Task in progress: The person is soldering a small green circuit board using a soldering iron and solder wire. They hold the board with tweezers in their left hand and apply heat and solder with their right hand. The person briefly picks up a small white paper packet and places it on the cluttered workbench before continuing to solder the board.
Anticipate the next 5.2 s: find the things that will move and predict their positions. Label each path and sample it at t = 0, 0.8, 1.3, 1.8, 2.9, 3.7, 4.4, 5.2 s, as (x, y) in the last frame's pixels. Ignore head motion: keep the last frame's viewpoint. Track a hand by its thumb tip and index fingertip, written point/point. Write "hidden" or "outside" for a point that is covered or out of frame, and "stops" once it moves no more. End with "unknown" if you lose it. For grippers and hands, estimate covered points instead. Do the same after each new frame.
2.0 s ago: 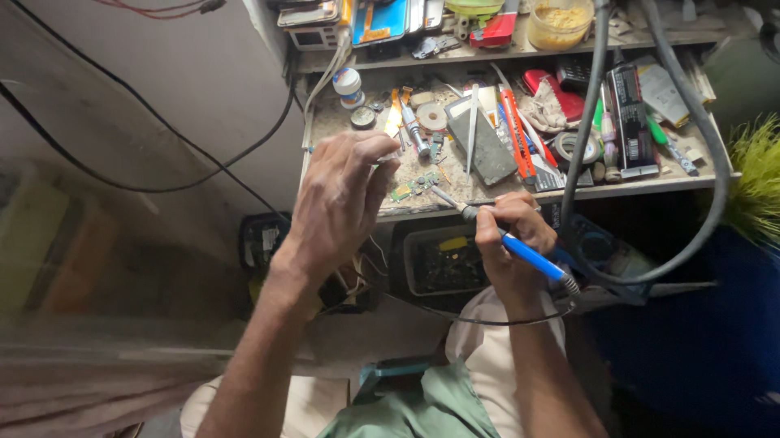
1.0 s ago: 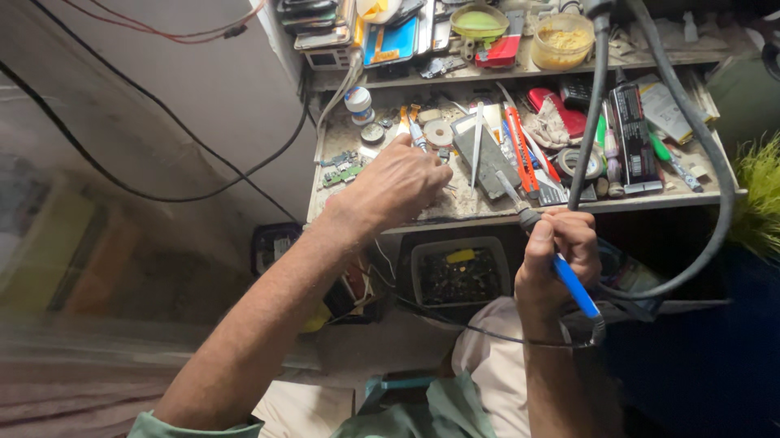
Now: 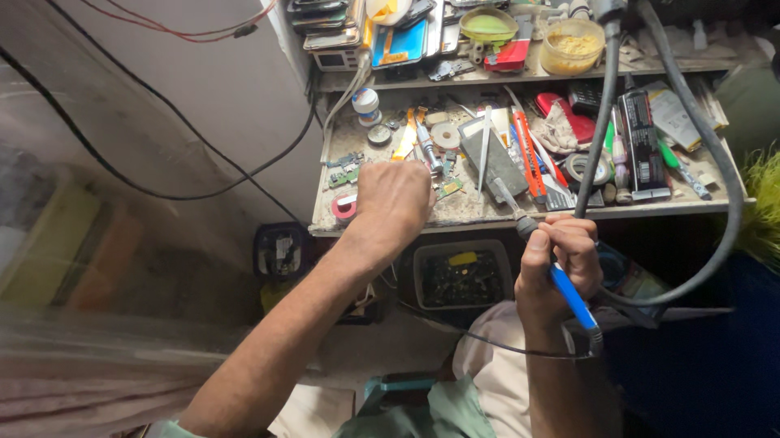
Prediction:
blue soldering iron: (546, 258) (523, 259) (516, 265) (514, 263) (509, 264) (513, 262) (489, 248) (489, 249)
metal tweezers: hidden hidden (357, 170) (368, 181) (373, 180) (367, 194) stops
left hand: (420, 191)/(412, 198) (418, 148)/(417, 150) (362, 136)/(366, 138) (388, 159)/(359, 125) (364, 194)/(380, 144) (304, 213)/(299, 190) outside outside
right hand: (535, 232)/(544, 232) (509, 237)/(519, 235) (502, 237)/(512, 235) (498, 239)/(510, 237) (492, 237)/(503, 236) (499, 238)/(507, 240) (470, 237)/(487, 232) (467, 236)/(487, 231)

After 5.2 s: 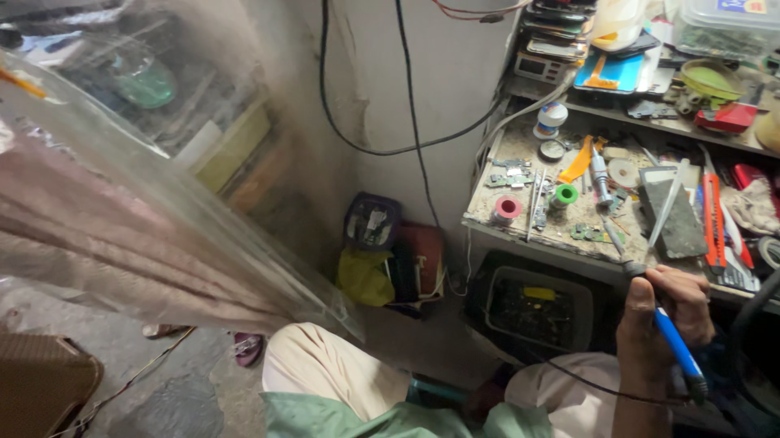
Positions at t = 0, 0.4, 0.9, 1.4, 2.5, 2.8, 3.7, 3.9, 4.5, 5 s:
blue soldering iron: (652, 304) (648, 302) (665, 305) (566, 318) (557, 313) (601, 318) (516, 326) (526, 322) (616, 302) (619, 292)
small white paper packet: hidden hidden (338, 366) (507, 316) (481, 317) (446, 344) (459, 342) (474, 352) (436, 307) (408, 302)
left hand: (206, 405)/(193, 399) (232, 401)/(212, 392) (335, 389)/(326, 350) (488, 323)/(474, 298) (423, 344)/(447, 306) (420, 347)/(423, 336) (444, 339)/(418, 303) (454, 370)/(444, 324) (408, 327)/(407, 326) (384, 330)/(384, 329)
right hand: (635, 283)/(650, 285) (630, 279)/(645, 280) (645, 281)/(660, 278) (520, 321)/(560, 291) (535, 302)/(549, 287) (573, 313)/(588, 293) (474, 341)/(499, 307) (482, 332)/(507, 304) (559, 299)/(601, 287) (570, 279)/(602, 275)

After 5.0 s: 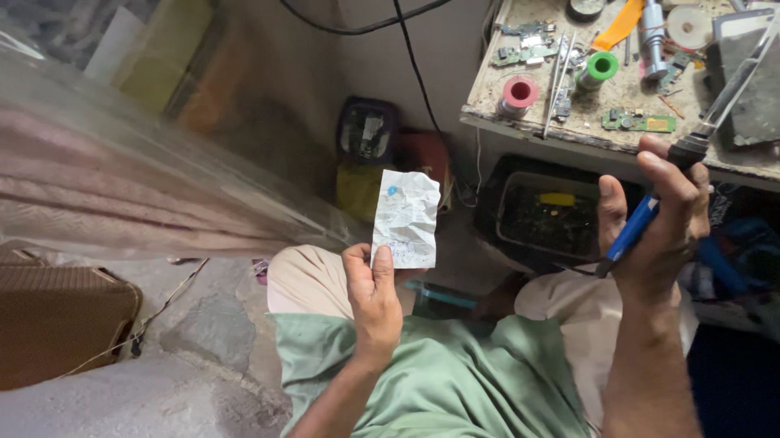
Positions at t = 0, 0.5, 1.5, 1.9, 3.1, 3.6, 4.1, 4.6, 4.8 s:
blue soldering iron: (667, 183) (661, 181) (634, 207) (638, 212) (652, 192) (671, 193) stops
small white paper packet: (406, 220) (395, 222) (301, 277) (302, 271) outside (640, 16) (623, 26) outside outside
left hand: (381, 252)/(383, 251) (373, 255)/(372, 255) (300, 305)/(300, 307) (303, 302)/(299, 304) (595, 59)/(569, 39) (608, 8)/(588, 21) (598, 33)/(570, 35) outside outside
right hand: (601, 174)/(645, 163) (601, 179)/(640, 164) (595, 174)/(629, 151) (586, 174)/(616, 155) (599, 188)/(642, 164) (617, 187)/(665, 164) (613, 187)/(662, 165) stops

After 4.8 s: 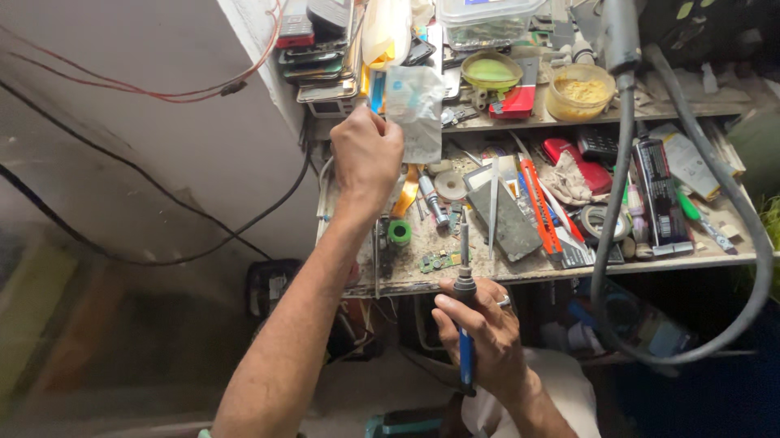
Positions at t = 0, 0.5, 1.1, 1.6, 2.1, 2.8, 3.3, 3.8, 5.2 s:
metal tweezers: (375, 260) (375, 260) (375, 260) (375, 260) (375, 260) (375, 260) (375, 260) (378, 218) (340, 237)
left hand: (392, 119)/(385, 130) (388, 141)/(381, 147) (378, 183)/(358, 175) (384, 299)/(370, 291) (368, 278)/(346, 255) (367, 279)/(341, 254) (373, 280)/(339, 247) (404, 264)/(385, 237) (338, 254)/(321, 241)

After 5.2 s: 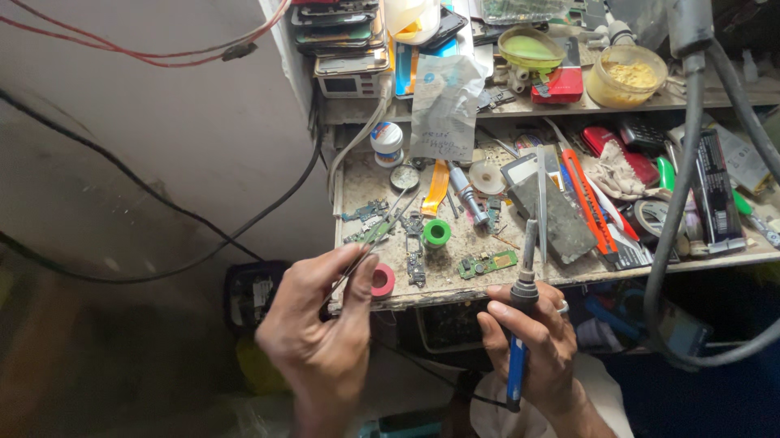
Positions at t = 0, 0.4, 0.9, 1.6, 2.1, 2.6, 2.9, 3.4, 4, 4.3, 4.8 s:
blue soldering iron: (519, 322) (519, 321) (522, 324) (558, 329) (556, 329) (554, 330) (564, 329) (565, 329) (562, 328) (563, 328) (571, 325)
metal tweezers: (372, 243) (337, 269) (357, 244) (367, 240) (363, 234) (372, 239) (376, 242) (396, 250) (399, 249) (404, 249) (398, 245)
left hand: (372, 265)/(352, 250) (342, 278)/(339, 263) (354, 253)/(337, 237) (353, 241)/(293, 205) (393, 247)/(338, 190) (398, 246)/(359, 212) (405, 249)/(373, 231) (423, 258)/(415, 234) (429, 256)/(419, 242) (430, 257)/(423, 245) (425, 253)/(415, 238)
right hand: (478, 317)/(498, 305) (478, 315)/(498, 303) (491, 315)/(503, 306) (532, 335)/(557, 294) (535, 322)/(554, 291) (529, 318)/(550, 295) (546, 316)/(558, 297) (548, 316)/(558, 298) (546, 315)/(556, 299) (547, 315)/(557, 299) (556, 313)/(568, 301)

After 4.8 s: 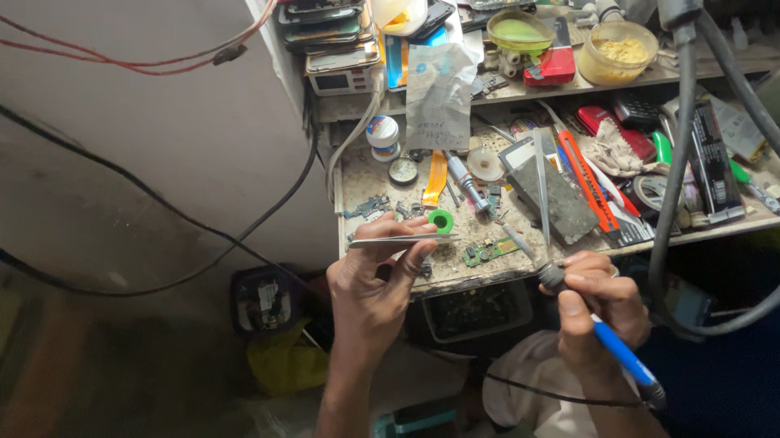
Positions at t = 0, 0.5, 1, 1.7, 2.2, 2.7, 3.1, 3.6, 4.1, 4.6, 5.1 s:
blue soldering iron: (580, 307) (590, 308) (591, 308) (591, 308) (592, 308) (594, 309) (594, 309) (590, 308) (594, 308) (592, 306) (597, 299)
metal tweezers: (402, 240) (401, 243) (405, 244) (410, 245) (410, 245) (411, 245) (415, 250) (458, 261) (458, 290) (462, 301) (441, 263)
left hand: (430, 245)/(419, 231) (430, 244)/(412, 227) (436, 248)/(427, 227) (440, 248)/(428, 232) (439, 250)/(428, 233) (438, 247)/(428, 231) (443, 252)/(433, 237) (477, 256)/(465, 247) (481, 274)/(466, 265) (478, 278)/(468, 268) (462, 262)/(456, 248)
right hand: (565, 295)/(575, 282) (578, 292)/(581, 280) (580, 293)/(581, 286) (581, 291)/(583, 283) (581, 291)/(582, 285) (583, 290)/(585, 287) (582, 286)/(585, 288) (576, 283)/(579, 288) (578, 283)/(583, 287) (579, 281)/(583, 287) (581, 275)/(582, 269)

